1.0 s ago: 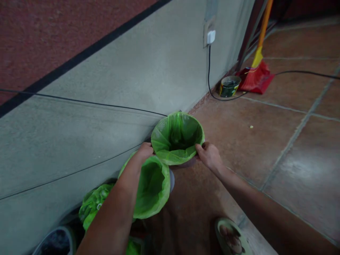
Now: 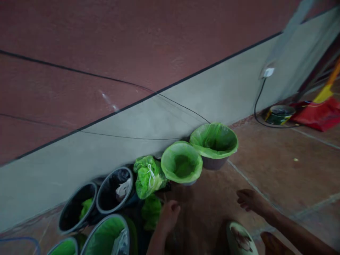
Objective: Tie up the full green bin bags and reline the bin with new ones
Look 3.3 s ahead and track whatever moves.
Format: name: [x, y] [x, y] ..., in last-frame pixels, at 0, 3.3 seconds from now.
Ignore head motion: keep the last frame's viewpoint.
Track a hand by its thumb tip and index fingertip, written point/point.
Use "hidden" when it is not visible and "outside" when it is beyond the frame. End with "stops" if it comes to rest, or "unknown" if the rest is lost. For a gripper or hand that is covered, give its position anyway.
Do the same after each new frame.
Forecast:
grey plastic bin rim ring: [115, 190] [121, 186]
left hand: [178, 207]/[180, 204] [102, 207]/[103, 210]
right hand: [236, 191]/[236, 195] [127, 195]/[125, 199]

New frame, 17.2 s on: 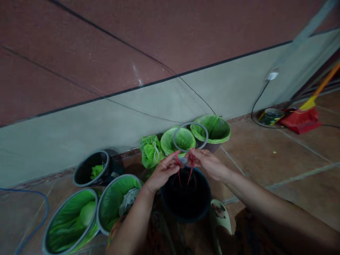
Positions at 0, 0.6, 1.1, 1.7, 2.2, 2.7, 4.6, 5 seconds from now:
left hand: [182, 168]/[182, 153] [191, 171]/[193, 179] [183, 163]/[185, 178] [184, 163]/[186, 177] [181, 165]/[182, 167] [179, 171]/[185, 170] [184, 174]/[182, 170] [181, 168]/[183, 175]
right hand: [189, 149]/[186, 160] [174, 162]/[171, 162] [188, 173]/[185, 176] [186, 170]/[183, 174] [188, 176]/[186, 179] [185, 168]/[180, 169] [178, 155]/[181, 159] [180, 160]/[176, 157]

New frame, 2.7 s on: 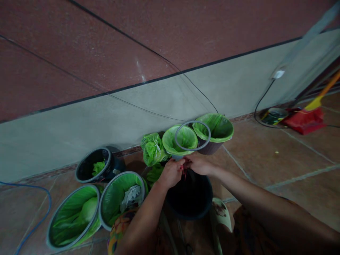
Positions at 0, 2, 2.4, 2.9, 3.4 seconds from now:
left hand: [181, 169]/[188, 168] [187, 172]/[185, 168] [184, 166]/[186, 173] [180, 163]/[182, 172] [184, 171]/[184, 170]
right hand: [188, 167]/[182, 167] [183, 152]/[185, 157] [183, 158]/[179, 155] [186, 167]/[183, 170] [187, 170]/[186, 175]

